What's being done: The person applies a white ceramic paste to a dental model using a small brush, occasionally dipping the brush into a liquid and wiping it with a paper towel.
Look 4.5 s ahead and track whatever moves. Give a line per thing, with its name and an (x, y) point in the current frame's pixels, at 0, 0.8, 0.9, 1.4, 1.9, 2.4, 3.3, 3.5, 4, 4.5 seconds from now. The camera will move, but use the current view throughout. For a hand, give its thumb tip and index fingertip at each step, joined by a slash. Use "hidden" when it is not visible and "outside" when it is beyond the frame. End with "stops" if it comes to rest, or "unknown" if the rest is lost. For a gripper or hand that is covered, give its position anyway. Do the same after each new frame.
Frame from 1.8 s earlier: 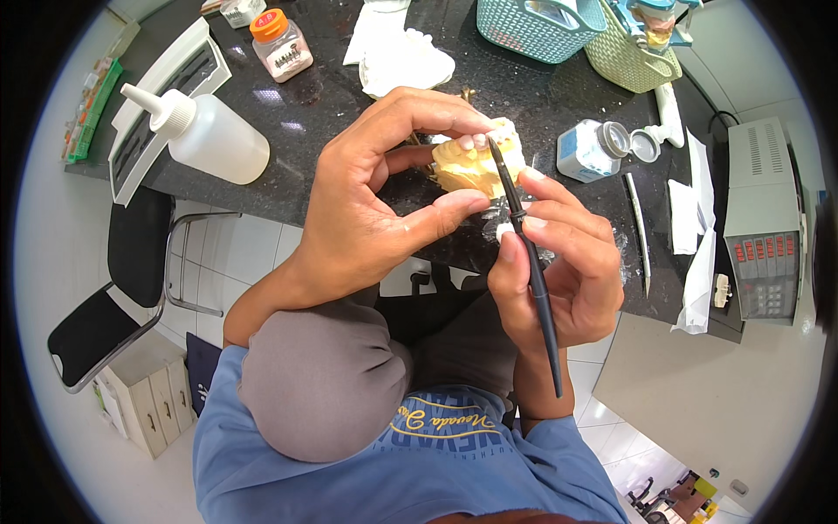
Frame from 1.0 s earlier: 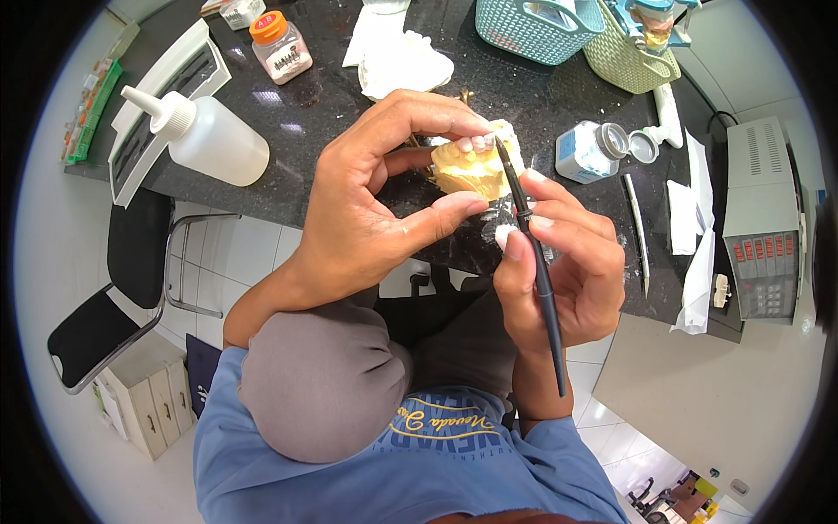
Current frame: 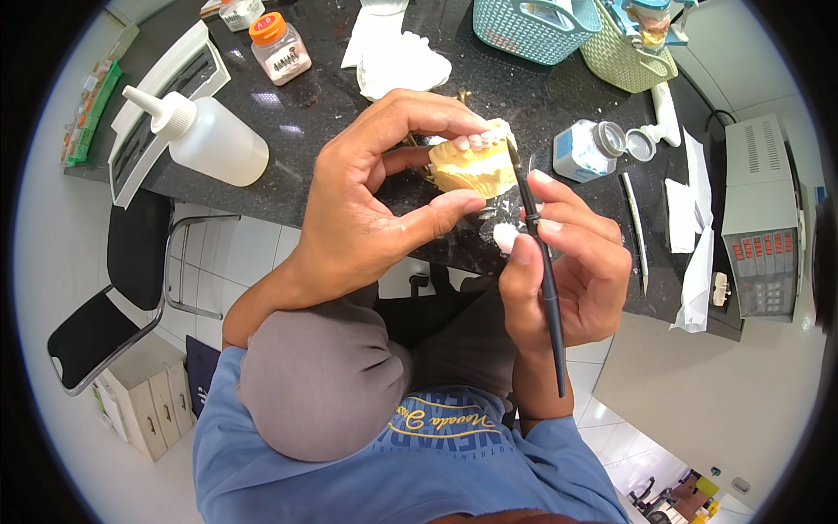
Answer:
black fine-tipped brush: (545, 262) (535, 266) (533, 267) (533, 266) (536, 262) (537, 260) (681, 309) (691, 317) (613, 293) (602, 288)
yellow dental model on brass articulator: (473, 162) (472, 163) (472, 163) (473, 163) (473, 163) (474, 163) (478, 163) (478, 163) (474, 157) (456, 156)

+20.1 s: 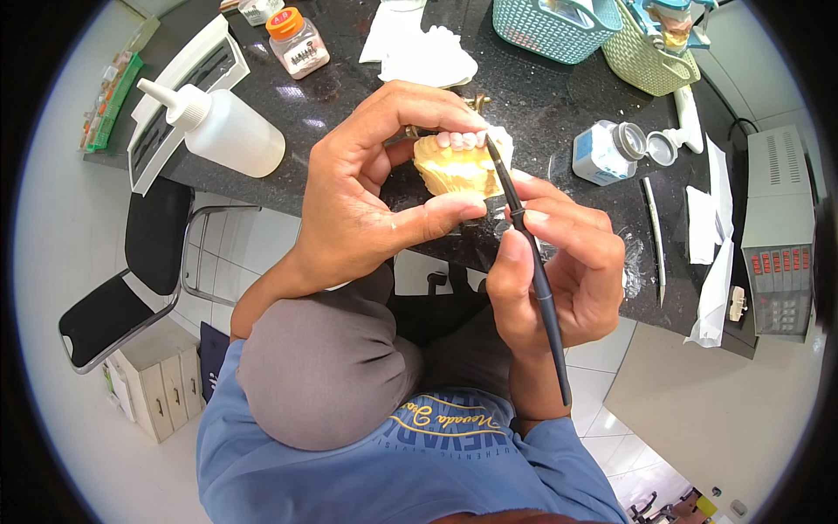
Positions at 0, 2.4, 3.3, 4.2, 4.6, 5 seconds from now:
black fine-tipped brush: (538, 265) (536, 266) (536, 263) (611, 314) (716, 269) (713, 264)
small folded white paper towel: (700, 225) (700, 225) (700, 225) (700, 225) (700, 225) (721, 227)
right hand: (498, 224)/(537, 211) (494, 228)/(536, 216) (496, 222)/(535, 209) (602, 323)/(656, 282) (709, 230)/(723, 222) (713, 233)/(717, 230)

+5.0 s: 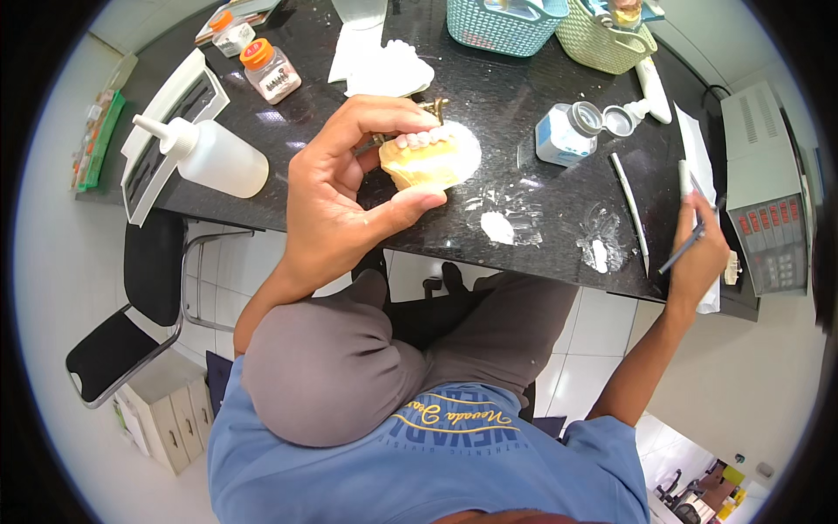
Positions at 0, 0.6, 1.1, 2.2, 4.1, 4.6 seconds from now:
black fine-tipped brush: (698, 231) (605, 222) (528, 211) (643, 232) (750, 75) outside
small folded white paper towel: (686, 183) (540, 138) (455, 140) (566, 141) hidden hidden
left hand: (442, 197)/(430, 124) (449, 199)/(437, 125) (449, 200)/(432, 130) (449, 201)/(437, 127) (356, 330)/(352, 317) (352, 359)/(353, 347)
right hand: (694, 201)/(698, 197) (544, 147)/(567, 139) (471, 162)/(472, 134) (615, 150)/(624, 128) (722, 37)/(687, 17) outside

